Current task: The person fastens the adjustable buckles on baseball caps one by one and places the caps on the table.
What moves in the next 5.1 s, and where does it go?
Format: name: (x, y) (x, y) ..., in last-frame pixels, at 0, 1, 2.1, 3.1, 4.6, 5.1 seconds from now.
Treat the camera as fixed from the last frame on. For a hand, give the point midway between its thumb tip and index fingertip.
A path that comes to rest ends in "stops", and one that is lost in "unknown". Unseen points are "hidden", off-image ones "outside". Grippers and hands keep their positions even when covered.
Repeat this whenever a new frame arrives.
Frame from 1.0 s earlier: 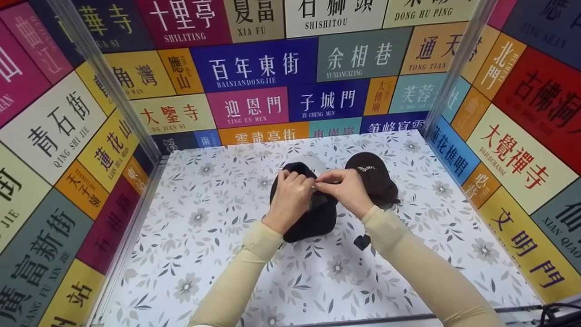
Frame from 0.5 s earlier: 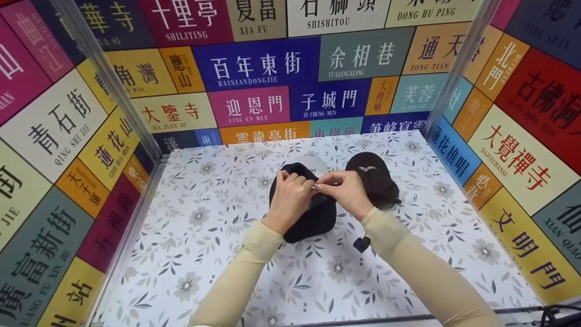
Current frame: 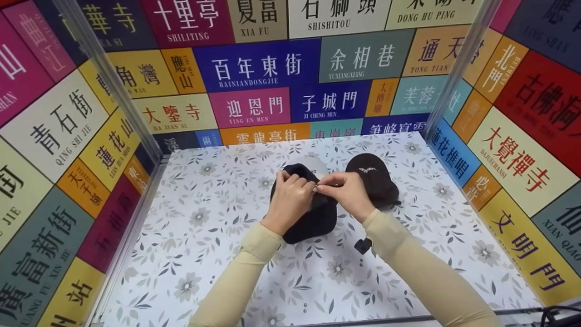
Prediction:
black baseball cap: (305, 206) (306, 208) (308, 208) (305, 217) (289, 220) (258, 180)
left hand: (315, 184) (323, 187) (327, 187) (310, 168) (303, 191) (264, 153)
right hand: (323, 181) (323, 185) (325, 180) (326, 193) (323, 198) (333, 189)

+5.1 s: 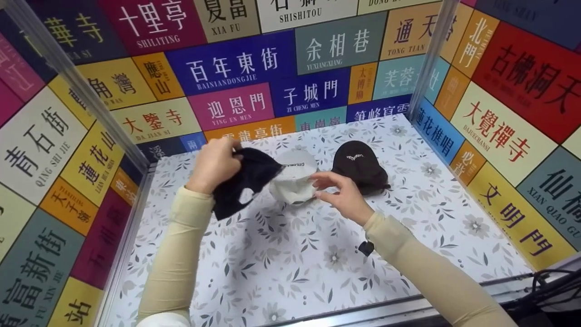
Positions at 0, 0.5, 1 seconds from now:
black baseball cap: (243, 180) (234, 164) (241, 179)
left hand: (247, 152) (233, 148) (249, 171)
right hand: (319, 180) (322, 181) (331, 183)

